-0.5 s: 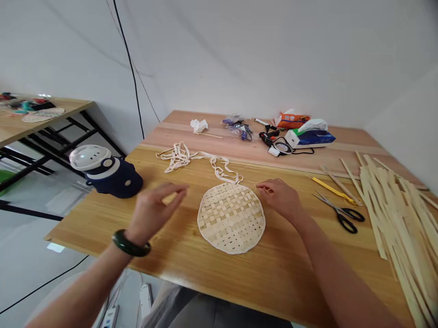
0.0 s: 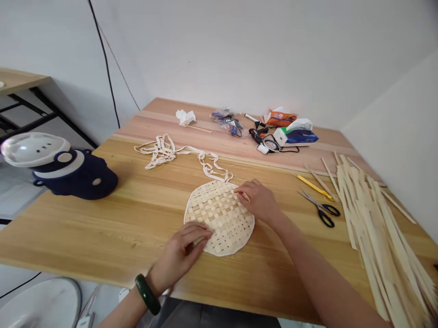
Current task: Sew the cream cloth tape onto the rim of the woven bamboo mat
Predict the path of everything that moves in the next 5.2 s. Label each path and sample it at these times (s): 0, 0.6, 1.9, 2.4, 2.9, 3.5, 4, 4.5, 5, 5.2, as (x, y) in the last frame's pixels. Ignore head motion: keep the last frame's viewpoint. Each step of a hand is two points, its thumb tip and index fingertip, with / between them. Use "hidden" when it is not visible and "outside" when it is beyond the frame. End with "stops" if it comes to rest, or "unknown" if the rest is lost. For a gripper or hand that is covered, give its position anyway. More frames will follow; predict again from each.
small sewing needle: hidden hidden hidden hidden hidden (214, 157) (223, 119) (229, 113) (224, 115) (222, 115)
thin cream sewing thread: hidden (238, 183) (238, 183) (238, 183) (239, 186) (249, 160) (245, 117) (240, 109) (237, 112) (235, 112)
left hand: (209, 240)/(217, 237) (206, 241)/(216, 236) (208, 224)/(211, 220) (199, 221)/(198, 223) (203, 226)/(202, 233) (215, 158)/(214, 162) (225, 121)/(224, 125) (234, 115)/(233, 118) (229, 115)/(228, 121) (226, 116)/(227, 121)
right hand: (240, 193)/(235, 194) (225, 205)/(224, 209) (208, 227)/(211, 231) (222, 215)/(216, 213) (231, 206)/(233, 214) (241, 149)/(241, 155) (246, 119)/(242, 125) (243, 112)/(241, 116) (240, 114)/(237, 119) (240, 115)/(237, 119)

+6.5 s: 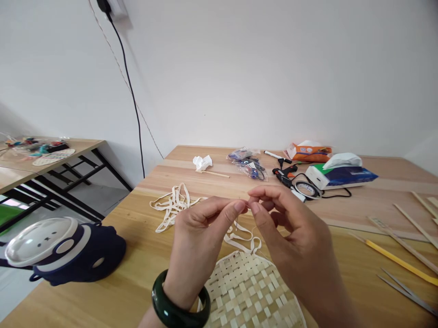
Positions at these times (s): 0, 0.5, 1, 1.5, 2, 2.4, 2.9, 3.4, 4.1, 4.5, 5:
thin cream sewing thread: (248, 204) (246, 205) (263, 195) (259, 206) (247, 210) (244, 204) (245, 205) (245, 207) stops
left hand: (246, 206)/(254, 205) (244, 204)/(254, 201) (250, 212)/(257, 204) outside (237, 239)/(237, 232) (244, 214)/(246, 208) (241, 214)/(245, 209) (243, 215)/(245, 209) (245, 218)/(247, 211) stops
right hand: (253, 205)/(248, 203) (250, 209)/(250, 210) (266, 186)/(268, 195) (257, 190)/(260, 200) (250, 207)/(248, 210) (249, 205)/(249, 213) (249, 207)/(250, 217) (248, 208)/(248, 216) (248, 210)/(250, 220) stops

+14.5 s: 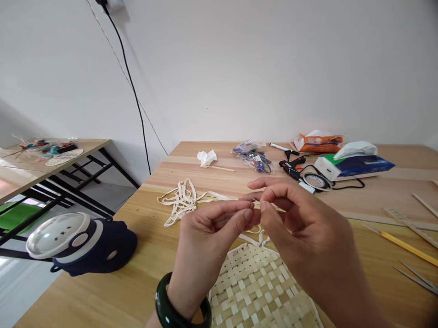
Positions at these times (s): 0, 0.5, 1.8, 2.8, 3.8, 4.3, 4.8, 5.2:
small sewing needle: (251, 204) (251, 204) (247, 200) (239, 196) hidden hidden hidden (240, 274)
thin cream sewing thread: (258, 202) (257, 202) (255, 201) (264, 212) (302, 284) outside (261, 319) (266, 272)
left hand: (257, 210)/(258, 205) (258, 212)/(259, 205) (253, 207)/(255, 202) (246, 202)/(244, 196) (264, 275)/(262, 263) outside (260, 323)/(261, 324) (255, 289)/(248, 260)
right hand: (259, 204)/(263, 209) (258, 204)/(260, 209) (259, 196)/(258, 203) (263, 186)/(264, 190) (304, 288)/(299, 283) outside outside (279, 277)/(279, 283)

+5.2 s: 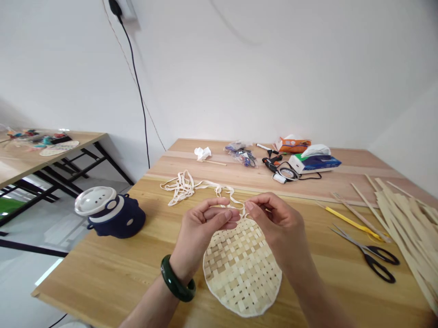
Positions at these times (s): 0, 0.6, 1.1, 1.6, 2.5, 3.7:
small sewing needle: (229, 207) (226, 163) (211, 153) (213, 152) (223, 168) (228, 187)
thin cream sewing thread: (242, 204) (231, 162) (221, 155) (220, 155) (230, 170) (234, 189)
left hand: (236, 210)/(233, 203) (229, 167)/(232, 167) (216, 157)/(219, 157) (219, 158)/(220, 157) (228, 173)/(229, 170) (232, 190)/(234, 189)
right hand: (247, 203)/(248, 210) (237, 165)/(237, 175) (229, 153)/(229, 163) (226, 154)/(228, 162) (236, 168)/(237, 177) (239, 187)/(240, 193)

